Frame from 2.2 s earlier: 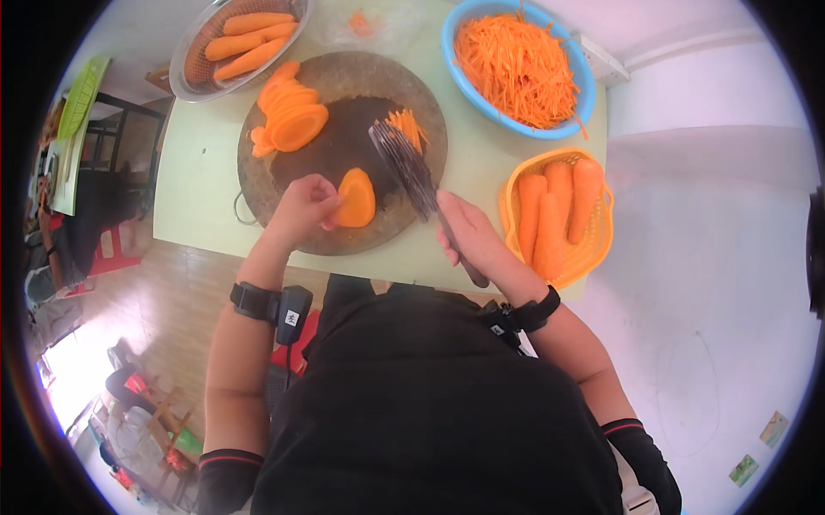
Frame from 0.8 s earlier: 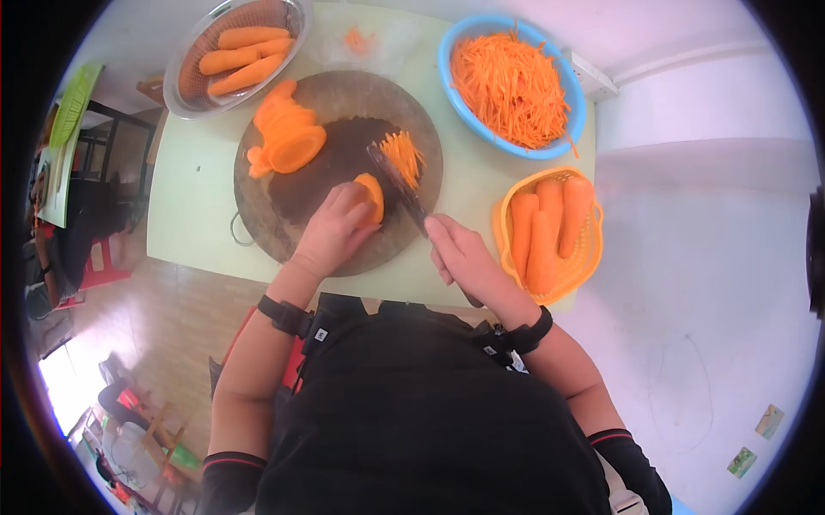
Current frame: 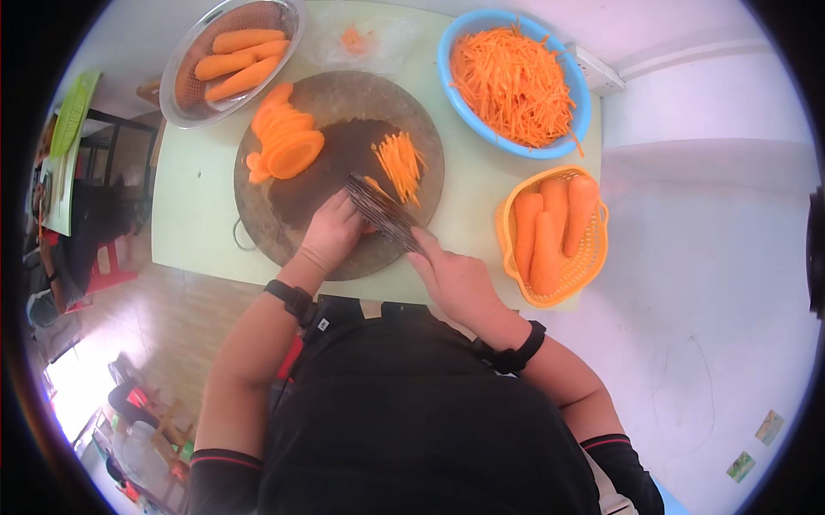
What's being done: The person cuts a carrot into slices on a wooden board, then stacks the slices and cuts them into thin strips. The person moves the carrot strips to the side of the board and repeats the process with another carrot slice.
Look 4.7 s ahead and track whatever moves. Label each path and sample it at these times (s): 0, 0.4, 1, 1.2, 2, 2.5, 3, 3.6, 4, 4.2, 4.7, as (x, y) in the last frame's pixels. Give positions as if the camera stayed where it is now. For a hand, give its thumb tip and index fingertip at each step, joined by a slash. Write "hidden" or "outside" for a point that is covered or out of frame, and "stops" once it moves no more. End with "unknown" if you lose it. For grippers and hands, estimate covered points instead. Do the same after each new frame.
patterned cleaver: (383, 212) (377, 211) (387, 192) (382, 210) (380, 210) (382, 209) (374, 202) (382, 210) (381, 211) (373, 200) (383, 212)
right hand: (411, 259)/(420, 235) (403, 261)/(415, 235) (412, 236)/(416, 219) (411, 257)/(419, 236) (404, 258)/(416, 236) (413, 253)/(419, 237) (400, 245)/(411, 227) (411, 255)/(420, 237) (408, 258)/(419, 236) (397, 245)/(408, 224) (413, 259)/(422, 238)

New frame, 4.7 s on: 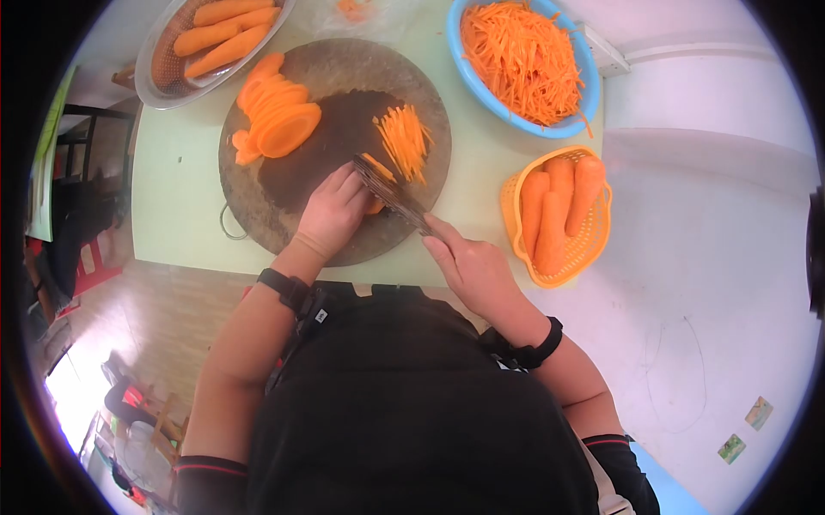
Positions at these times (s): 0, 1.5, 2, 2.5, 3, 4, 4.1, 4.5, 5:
patterned cleaver: (391, 193) (389, 194) (397, 174) (392, 194) (389, 171) (381, 171) (404, 166) (395, 196) (387, 167)
right hand: (426, 245)/(433, 221) (423, 244)/(431, 222) (428, 213)/(425, 204) (429, 243)/(434, 223) (420, 206)/(417, 196) (413, 208)/(412, 196) (434, 203)/(426, 196) (436, 239)/(434, 224) (427, 204)/(420, 197)

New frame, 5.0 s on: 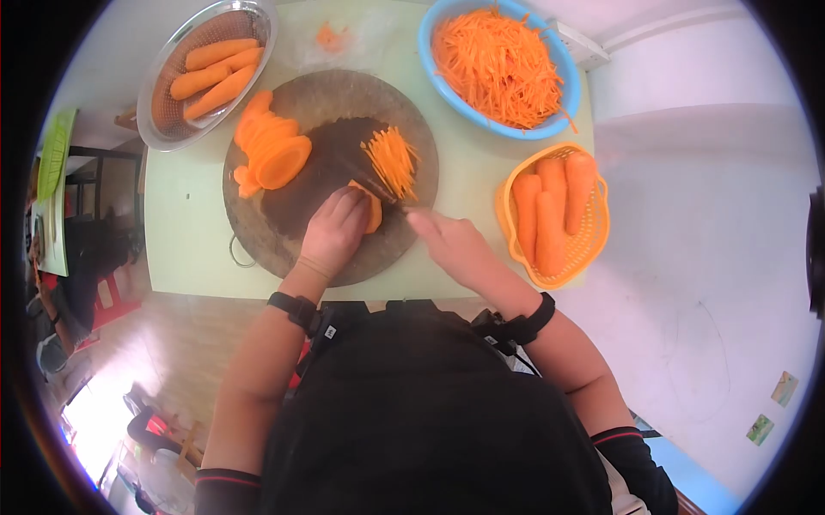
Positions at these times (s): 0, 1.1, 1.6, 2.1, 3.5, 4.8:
patterned cleaver: (374, 188) (373, 182) (384, 213) (386, 181) (383, 214) (385, 217)
right hand: (413, 218)/(409, 212) (412, 215)/(407, 213) (426, 249)/(425, 237) (424, 212)/(419, 213) (421, 249)/(424, 238) (425, 253)/(427, 245)

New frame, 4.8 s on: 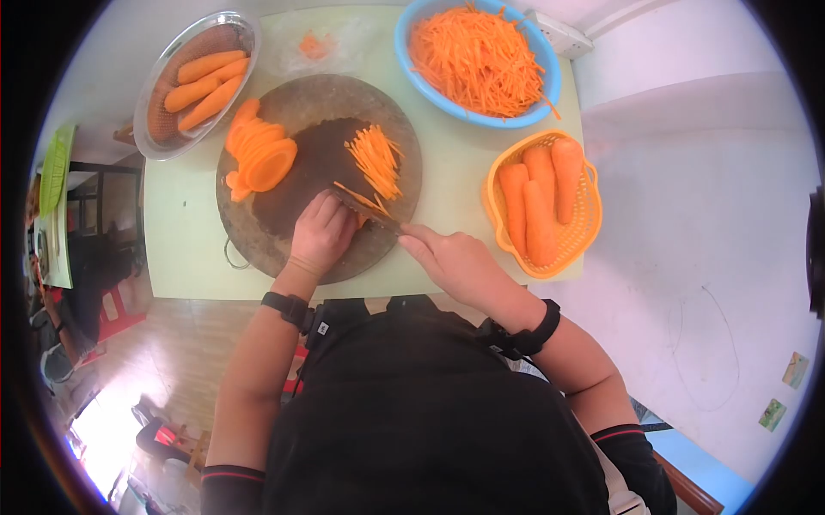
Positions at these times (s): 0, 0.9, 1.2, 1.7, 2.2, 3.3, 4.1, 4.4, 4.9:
patterned cleaver: (366, 210) (350, 204) (362, 180) (364, 209) (357, 184) (359, 183) (336, 192) (361, 194) (358, 210)
right hand: (405, 242)/(410, 237) (379, 238)/(388, 220) (403, 207)/(400, 209) (403, 243)/(407, 231) (400, 215)/(397, 213) (405, 211)/(399, 221) (373, 221)/(383, 217) (403, 219)/(401, 225) (394, 240)/(405, 239)

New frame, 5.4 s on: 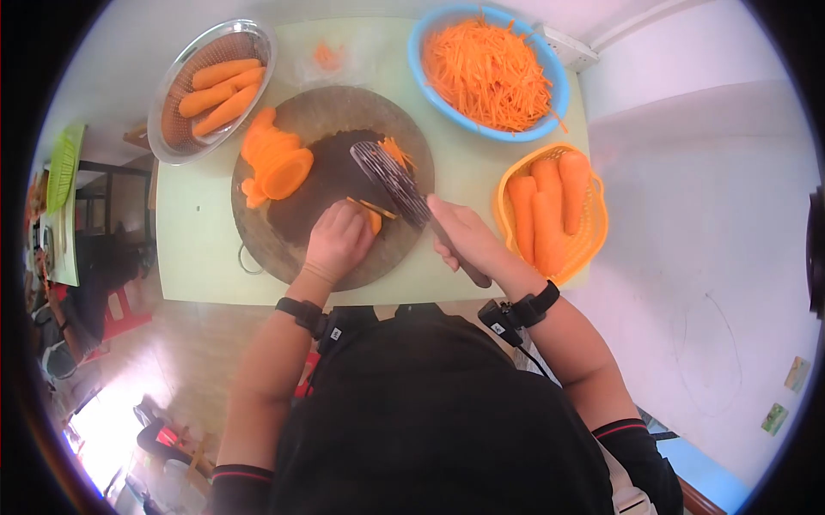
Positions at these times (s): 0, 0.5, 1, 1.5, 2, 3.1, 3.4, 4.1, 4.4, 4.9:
patterned cleaver: (391, 182) (393, 216) (383, 217) (380, 208) (375, 228) (375, 204) (374, 224) (355, 201) (381, 198) (374, 228)
right hand: (433, 196)/(433, 233) (432, 228)/(432, 252) (423, 238)/(417, 241) (422, 234)/(419, 240) (413, 260)/(418, 248) (416, 230)/(414, 233) (411, 256)/(419, 245) (393, 231)/(395, 221) (423, 220)/(420, 231) (408, 260)/(419, 245)

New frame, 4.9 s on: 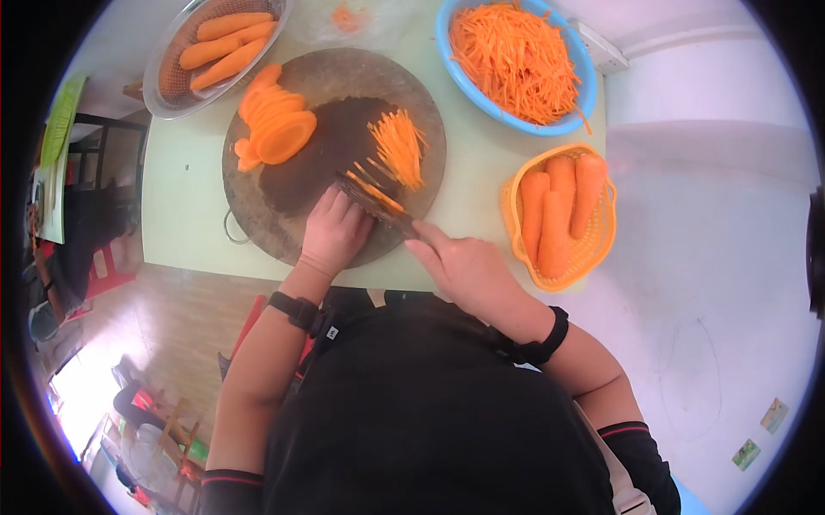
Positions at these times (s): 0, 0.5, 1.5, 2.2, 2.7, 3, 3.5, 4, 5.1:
patterned cleaver: (376, 207) (351, 186) (403, 172) (387, 185) (402, 200) (403, 206) (407, 213) (413, 234) (400, 203)
small pile of thin carrot strips: (398, 147) (398, 147) (398, 147) (398, 147) (404, 143) (411, 147) (410, 148) (412, 155) (417, 158)
left hand: (365, 213)/(367, 194) (364, 213)/(365, 194) (365, 213)/(368, 204) (309, 147)/(309, 125) (387, 144)/(392, 121) (406, 151)/(422, 110) (375, 173)/(385, 124) (392, 155)/(391, 138) (331, 120)/(332, 109)
right hand: (411, 248)/(423, 231) (381, 226)/(396, 211) (441, 193)/(428, 212) (418, 231)/(433, 197) (421, 243)/(438, 205) (420, 249)/(439, 212) (428, 260)/(446, 223) (435, 281)/(453, 244) (433, 247)/(434, 234)

